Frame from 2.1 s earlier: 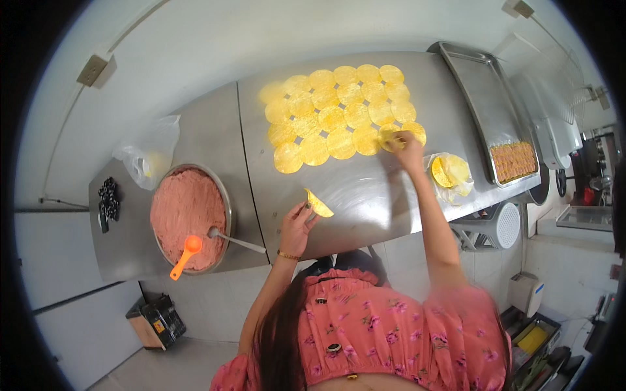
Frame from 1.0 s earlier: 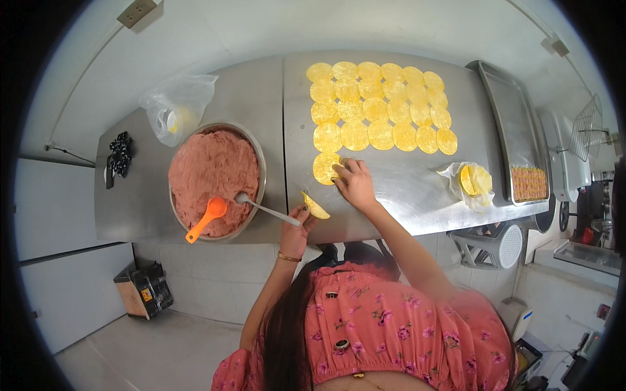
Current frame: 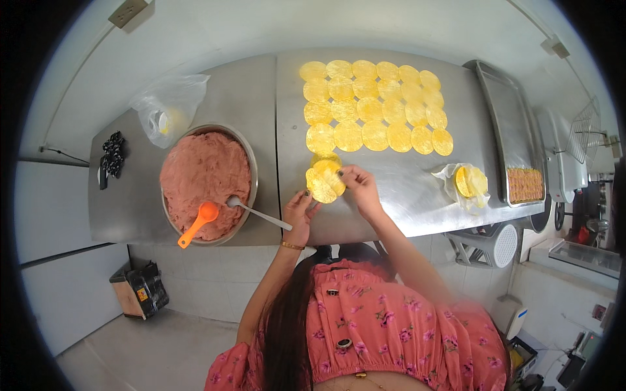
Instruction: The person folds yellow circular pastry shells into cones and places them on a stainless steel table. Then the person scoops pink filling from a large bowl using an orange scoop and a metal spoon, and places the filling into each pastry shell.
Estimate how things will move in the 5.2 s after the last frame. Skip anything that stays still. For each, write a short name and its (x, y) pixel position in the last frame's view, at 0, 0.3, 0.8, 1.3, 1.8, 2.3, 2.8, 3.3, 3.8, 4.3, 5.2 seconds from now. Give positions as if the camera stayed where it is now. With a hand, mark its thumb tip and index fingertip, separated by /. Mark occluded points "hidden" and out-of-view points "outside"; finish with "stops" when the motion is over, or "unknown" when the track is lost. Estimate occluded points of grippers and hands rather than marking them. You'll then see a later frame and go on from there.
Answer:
yellow pastry shell: (330, 176) (346, 162) (351, 165) stops
yellow pastry shell: hidden hidden hidden hidden hidden (342, 186) (367, 164) (377, 164) stops
yellow pastry shell: (321, 187) (308, 198) (319, 196) (321, 197) (332, 189) (339, 186) (328, 183) (327, 188) (331, 189) (362, 176) (403, 164)
left hand: (307, 195)/(309, 190) (300, 200)/(301, 195) (308, 199)/(310, 195) (310, 198)/(313, 194) (322, 192)/(325, 188) (332, 187)/(336, 182) (316, 187)/(320, 180) (313, 192)/(319, 186) (319, 191)/(324, 185) (358, 185)/(360, 178) (344, 206)/(348, 200)
right hand: (340, 176)/(337, 174) (363, 166)/(365, 156) (364, 172)/(364, 162) (364, 173)/(362, 162) (345, 190)/(347, 180) (351, 190)/(346, 182) (383, 163)/(383, 159) (389, 173)/(389, 162) (390, 172)/(390, 161) (365, 187)/(366, 169) (418, 171)/(414, 159)

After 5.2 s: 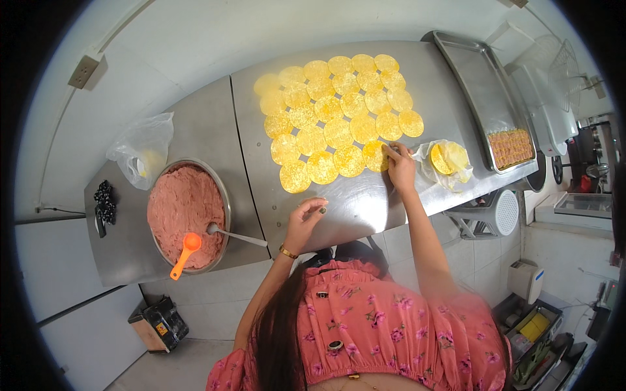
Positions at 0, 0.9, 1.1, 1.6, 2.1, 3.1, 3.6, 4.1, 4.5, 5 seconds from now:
yellow pastry shell: hidden hidden hidden hidden hidden hidden (401, 174) (393, 152) (397, 150) (400, 151)
yellow pastry shell: hidden (448, 155) (459, 155) (460, 156) (403, 181) (386, 194) (384, 192) (375, 208) (378, 205) (380, 198)
left hand: (322, 211)/(324, 204) (325, 223)/(329, 216) (326, 228)/(330, 221) (385, 205)/(388, 198) (395, 189)/(393, 182) (379, 198)/(379, 192) (374, 200)/(374, 192) (366, 213)/(368, 206) (369, 211)/(370, 204) (373, 204)/(374, 197)
right hand: (393, 158)/(386, 147) (446, 167)/(452, 156) (459, 167)/(462, 157) (469, 158)/(470, 152) (420, 176)/(415, 173) (395, 194)/(391, 189) (412, 167)/(400, 164) (402, 158)/(402, 148) (399, 161)/(406, 151) (396, 178)/(396, 168)

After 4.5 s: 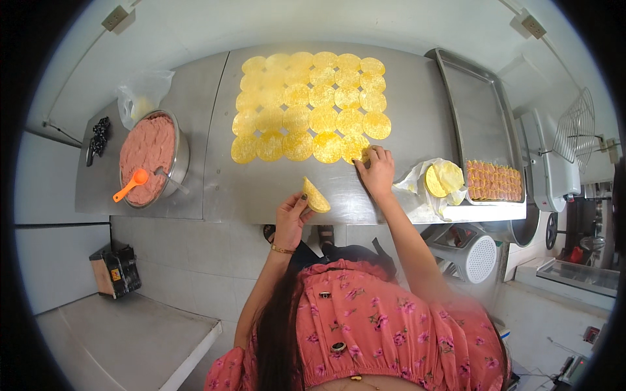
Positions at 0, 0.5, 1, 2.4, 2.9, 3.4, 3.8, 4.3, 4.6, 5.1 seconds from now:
yellow pastry shell: hidden hidden (336, 179) (382, 149) stops
yellow pastry shell: hidden hidden hidden hidden (253, 193) (276, 185) (275, 183) (241, 175) (240, 174) (224, 173)
yellow pastry shell: (315, 196) (319, 190) (329, 183) (300, 194) (264, 194) (231, 204) (228, 205) (229, 205) (231, 203) (233, 196)
left hand: (303, 199)/(307, 193) (309, 193)/(314, 188) (318, 185)/(323, 181) (288, 197)/(292, 189) (257, 194)/(263, 189) (221, 202)/(227, 196) (218, 203)/(225, 197) (218, 202)/(225, 195) (220, 201)/(227, 195) (225, 197)/(231, 192)
right hand: (357, 162)/(367, 153) (340, 172)/(344, 163) (346, 174)/(342, 170) (384, 162)/(394, 156) (270, 196)/(270, 188) (298, 183)/(301, 173) (300, 181)/(304, 175) (272, 175)/(278, 165) (262, 183)/(266, 174) (240, 192)/(245, 183)

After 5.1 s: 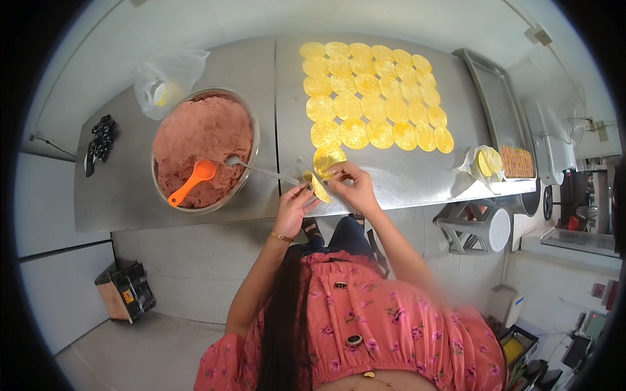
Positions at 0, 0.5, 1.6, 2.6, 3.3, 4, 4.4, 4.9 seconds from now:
yellow pastry shell: hidden (343, 166) (359, 159) stops
yellow pastry shell: (317, 187) (327, 176) (337, 187) (337, 181) (357, 183) (423, 160) (403, 159) (406, 159)
left hand: (308, 189)/(313, 183) (311, 184)/(315, 177) (324, 188)/(329, 181) (323, 182)/(329, 175) (337, 181)/(345, 172) (352, 191)/(355, 173) (353, 194)/(356, 177) (367, 199)/(370, 186)
right hand: (329, 181)/(332, 171) (357, 165)/(354, 160) (348, 182)/(355, 172) (398, 157)/(401, 154) (381, 167)/(383, 164) (431, 159)/(431, 152) (412, 169)/(417, 158) (407, 174)/(411, 163)

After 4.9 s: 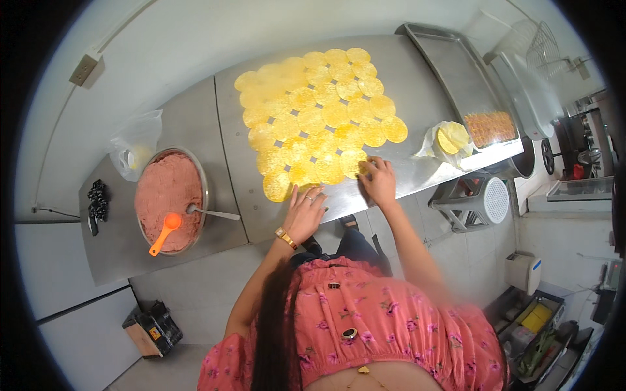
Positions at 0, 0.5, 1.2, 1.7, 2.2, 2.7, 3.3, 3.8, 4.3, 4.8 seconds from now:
yellow pastry shell: hidden hidden hidden hidden hidden hidden hidden (377, 165) (375, 155) (371, 154)
small stack of yellow pastry shells: hidden (443, 142) (451, 133) (446, 137) (385, 164) (355, 185) (364, 178) (357, 180) (346, 193) (347, 201)
left hand: (324, 210)/(325, 197) (353, 207)/(356, 199) (371, 197)/(375, 186) (368, 196)/(373, 189) (383, 180)/(383, 169) (353, 197)/(352, 189) (362, 190)/(359, 180) (350, 187)/(349, 179) (336, 199)/(335, 192) (340, 208)/(337, 201)
right hand: (363, 175)/(364, 163) (447, 151)/(448, 142) (465, 133)/(464, 130) (457, 136)/(457, 139) (398, 172)/(395, 167) (367, 194)/(362, 191) (372, 190)/(370, 186) (394, 159)/(386, 155) (380, 168)/(379, 155) (372, 168)/(369, 159)

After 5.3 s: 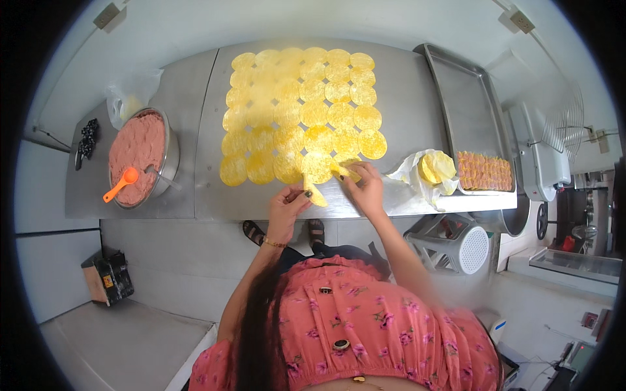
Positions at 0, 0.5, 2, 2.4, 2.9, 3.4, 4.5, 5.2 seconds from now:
yellow pastry shell: hidden (344, 179) (373, 168) stops
yellow pastry shell: hidden hidden hidden (234, 214) (240, 197) (242, 197) (231, 197) (231, 197)
small stack of yellow pastry shells: (313, 192) (332, 186) (272, 205) (236, 213) (223, 211) (215, 216) (222, 223) (237, 214)
left hand: (304, 194)/(306, 187) (320, 187)/(321, 181) (268, 214)/(268, 207) (234, 217)/(235, 211) (214, 220)/(215, 213) (207, 220)/(209, 214) (214, 223)/(216, 217) (231, 219)/(234, 212)
right hand: (344, 181)/(347, 170) (355, 180)/(351, 176) (281, 214)/(279, 203) (247, 215)/(244, 211) (254, 193)/(254, 189) (251, 209)/(255, 198) (283, 198)/(287, 188) (242, 225)/(244, 216)

